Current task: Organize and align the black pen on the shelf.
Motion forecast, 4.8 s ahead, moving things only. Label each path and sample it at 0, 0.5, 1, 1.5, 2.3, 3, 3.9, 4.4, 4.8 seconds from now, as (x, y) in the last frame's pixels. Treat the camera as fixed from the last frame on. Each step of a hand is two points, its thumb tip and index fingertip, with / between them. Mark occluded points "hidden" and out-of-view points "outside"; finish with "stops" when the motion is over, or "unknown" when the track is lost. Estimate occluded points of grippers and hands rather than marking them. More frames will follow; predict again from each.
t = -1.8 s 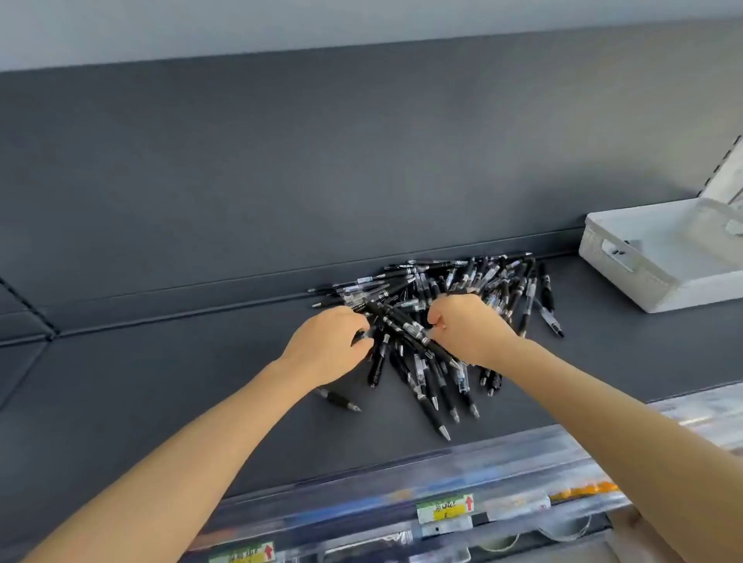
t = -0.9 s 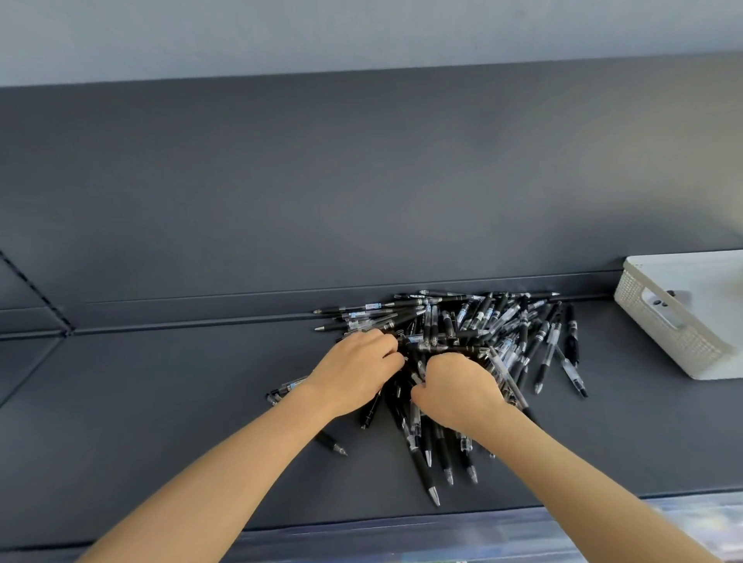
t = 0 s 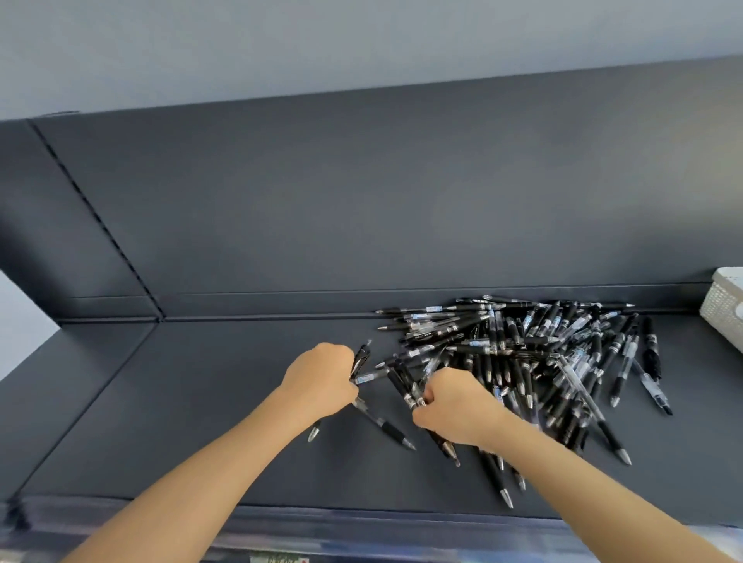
black pen: (346, 383) (258, 392) (211, 393) (215, 391) (215, 391) hidden hidden hidden hidden
pair of black pens: (420, 409) (283, 387) (210, 385) (215, 389) (215, 389) hidden hidden hidden hidden
clear pen with black grip: (378, 421) (378, 421) (378, 421) (378, 421) (387, 396) (703, 406) outside outside outside
clear pen with black grip: (389, 370) (389, 370) (389, 370) (389, 370) (347, 368) (615, 379) outside stops
clear pen with black grip: (651, 387) (651, 387) (651, 387) (651, 387) (651, 387) (651, 387) (653, 380) (654, 376) (691, 392)
clear pen with black grip: hidden hidden hidden hidden hidden hidden (647, 368) (644, 353) (649, 368)
left hand: (340, 378)/(337, 377) (268, 384)/(265, 367) (230, 381)/(224, 380) (287, 357)/(292, 350) (342, 362)/(340, 365) (573, 366)/(559, 374) (742, 407)/(732, 418) (636, 377)/(616, 373) (625, 386)/(617, 378)
right hand: (425, 412)/(446, 401) (316, 392)/(329, 379) (248, 394)/(251, 391) (355, 395)/(363, 393) (427, 406)/(408, 390) (740, 441)/(714, 437) outside (654, 385)/(689, 401) (699, 402)/outside

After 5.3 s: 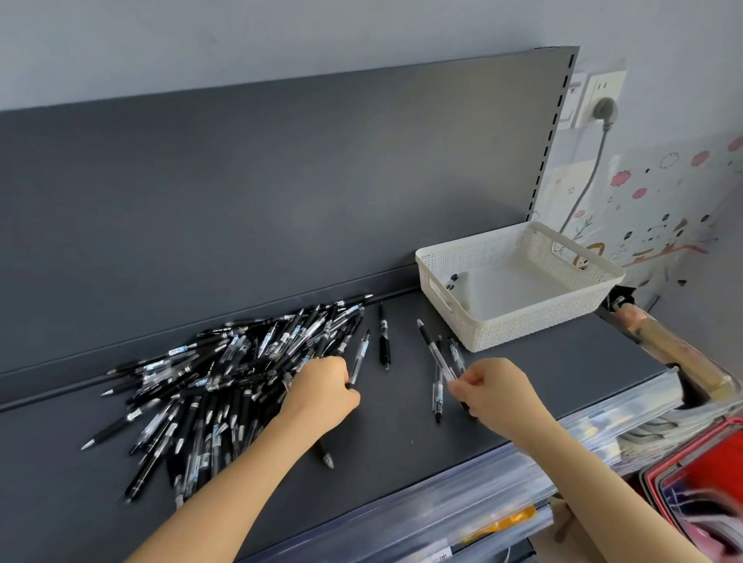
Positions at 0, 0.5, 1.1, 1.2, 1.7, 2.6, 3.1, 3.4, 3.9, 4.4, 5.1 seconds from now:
clear pen with black grip: (441, 362) (443, 352) (465, 374) (466, 377) (449, 383) hidden hidden hidden hidden hidden hidden
clear pen with black grip: (359, 361) (393, 362) (446, 371) (448, 375) (442, 377) hidden hidden hidden hidden hidden hidden
black pen: (384, 337) (384, 337) (384, 337) (384, 337) (384, 337) (384, 338) (386, 334) (384, 327) (259, 341) outside outside
pair of black pens: hidden hidden hidden hidden (350, 334) (351, 334) (356, 333) (353, 315) (213, 338) outside outside
left hand: (345, 388)/(344, 384) (381, 391)/(384, 386) (440, 394)/(440, 396) (442, 393)/(441, 394) (400, 372)/(393, 376) (333, 362)/(325, 356) (335, 361)/(337, 357) (345, 344)/(323, 347) (218, 370)/(195, 388) outside outside
right hand: (455, 383)/(472, 400) (446, 379)/(448, 395) (476, 386)/(487, 398) (475, 387)/(484, 397) (455, 363)/(464, 373) (397, 356)/(406, 349) (396, 355)/(398, 350) (384, 341)/(385, 347) (253, 360)/(260, 371) outside outside

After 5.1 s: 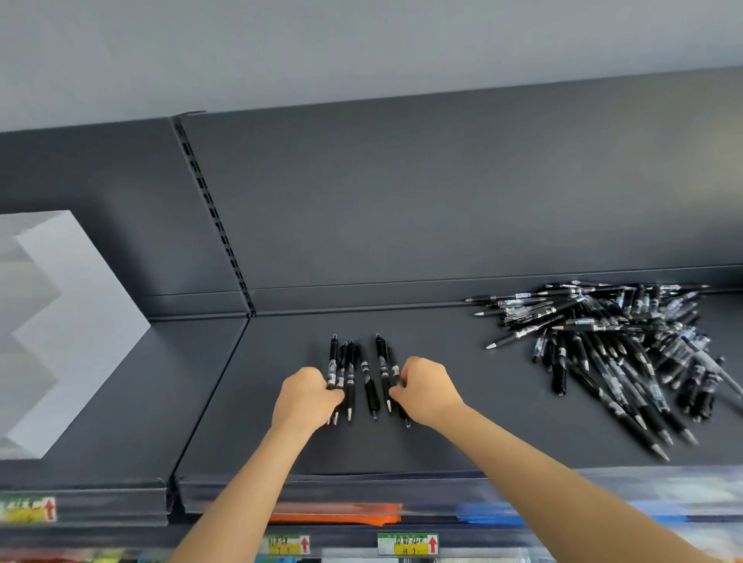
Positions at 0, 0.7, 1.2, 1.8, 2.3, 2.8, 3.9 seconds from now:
black pen: (561, 362) (561, 362) (561, 362) (566, 362) (554, 367) (425, 351) hidden
black pen: (621, 416) (621, 416) (621, 416) (653, 406) (635, 406) (475, 380) hidden
left hand: (331, 398)/(313, 395) (381, 360)/(364, 361) (537, 379)/(523, 372) (559, 386)/(554, 379) (538, 403)/(537, 399) (414, 382)/(411, 384) (370, 370)/(363, 383)
right hand: (398, 385)/(407, 384) (428, 374)/(434, 375) (626, 405)/(631, 412) (631, 424)/(650, 418) (624, 426)/(639, 442) (485, 405)/(482, 399) (425, 383)/(442, 383)

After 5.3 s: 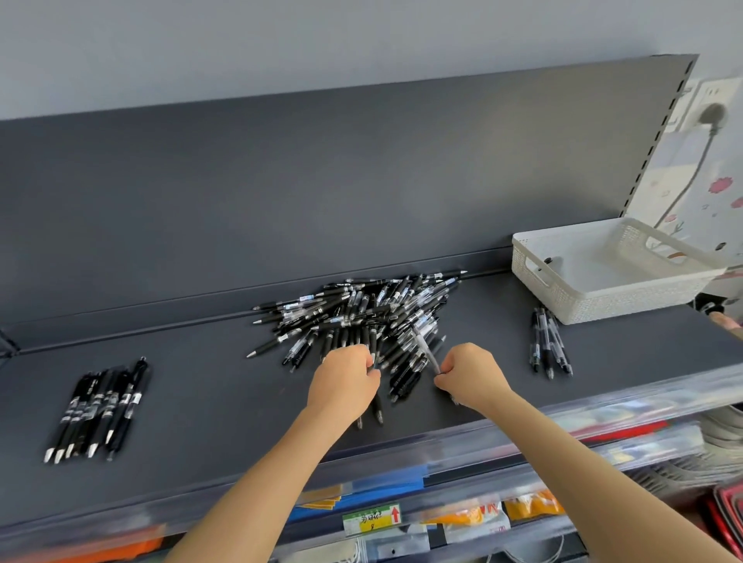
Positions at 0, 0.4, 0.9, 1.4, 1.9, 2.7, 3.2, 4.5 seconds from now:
clear pen with black grip: (434, 363) (446, 357) (507, 345) (549, 337) hidden hidden hidden hidden
clear pen with black grip: (371, 354) (369, 366) (448, 335) (519, 331) (530, 330) hidden hidden hidden
pair of clear pens with black grips: hidden hidden hidden hidden hidden (358, 310) (352, 323) (307, 322)
clear pen with black grip: hidden hidden hidden hidden hidden (390, 306) (379, 316) (343, 314)
left hand: (370, 368)/(368, 373) (373, 383)/(363, 386) (453, 349)/(441, 356) (518, 347)/(510, 350) (503, 340)/(492, 345) (364, 319)/(349, 314) (355, 331)/(345, 328) (296, 335)/(281, 337)
right hand: (444, 381)/(454, 387) (455, 372)/(463, 379) (518, 368)/(515, 375) (567, 355)/(573, 354) (550, 340)/(556, 346) (398, 304)/(402, 304) (390, 315)/(393, 312) (363, 313)/(359, 313)

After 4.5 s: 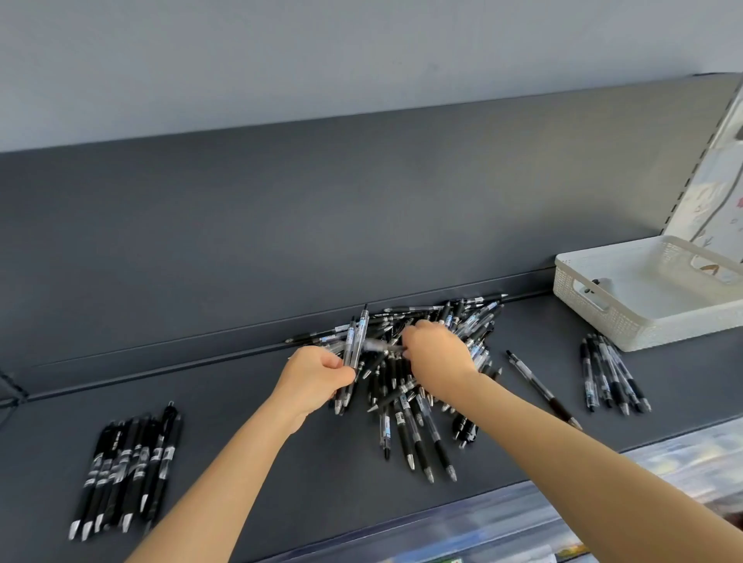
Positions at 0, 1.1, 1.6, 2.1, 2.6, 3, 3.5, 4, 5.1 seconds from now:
pair of clear pens with black grips: (352, 358) (534, 365) (570, 368) (583, 369) (583, 369) hidden hidden hidden hidden
clear pen with black grip: (392, 348) (598, 365) (608, 362) hidden hidden hidden hidden hidden hidden
black pen: hidden (420, 476) (420, 476) (420, 476) (394, 485) (398, 451) (446, 375) (416, 359) (411, 375)
black pen: hidden hidden hidden hidden hidden hidden (388, 349) (328, 365) (302, 381)
left hand: (349, 376)/(335, 380) (558, 368)/(542, 370) (587, 371)/(579, 375) (497, 370)/(483, 362) (338, 409)/(337, 403) (329, 393)/(332, 404) (387, 354)/(375, 355) (308, 384)/(307, 390) (283, 406)/(280, 410)
right hand: (414, 347)/(409, 346) (606, 370)/(615, 372) (611, 371)/(617, 372) (542, 364)/(533, 366) (404, 465)/(414, 468) (420, 446)/(422, 453) (454, 382)/(467, 396) (426, 369)/(437, 369) (415, 376)/(425, 374)

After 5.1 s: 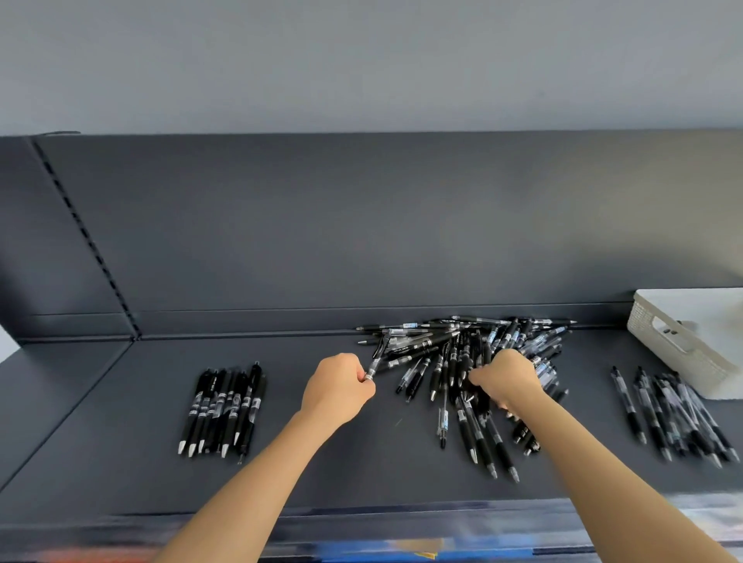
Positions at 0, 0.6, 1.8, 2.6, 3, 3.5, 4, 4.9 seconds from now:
black pen: (482, 377) (275, 398) (268, 413) stops
black pen: (375, 364) (227, 385) (243, 397) (243, 397) (243, 397) hidden hidden hidden
clear pen with black grip: (443, 416) (443, 416) hidden (440, 404) (479, 414) (619, 395) (641, 395) (642, 403)
clear pen with black grip: (499, 441) (499, 441) hidden (494, 430) (536, 440) (661, 416) (692, 415) hidden
left hand: (360, 382)/(358, 384) (211, 401)/(206, 407) (350, 386)/(347, 380) (439, 421)/(430, 408) (480, 429)/(476, 419) (608, 411)/(615, 407) (677, 418)/(670, 416) (534, 425)/(527, 417)
right hand: (484, 379)/(499, 378) (277, 407)/(290, 390) (407, 406)/(400, 407) (507, 444)/(527, 453) (549, 447)/(572, 451) (680, 432)/(711, 442) (702, 419)/(731, 435) (574, 426)/(565, 423)

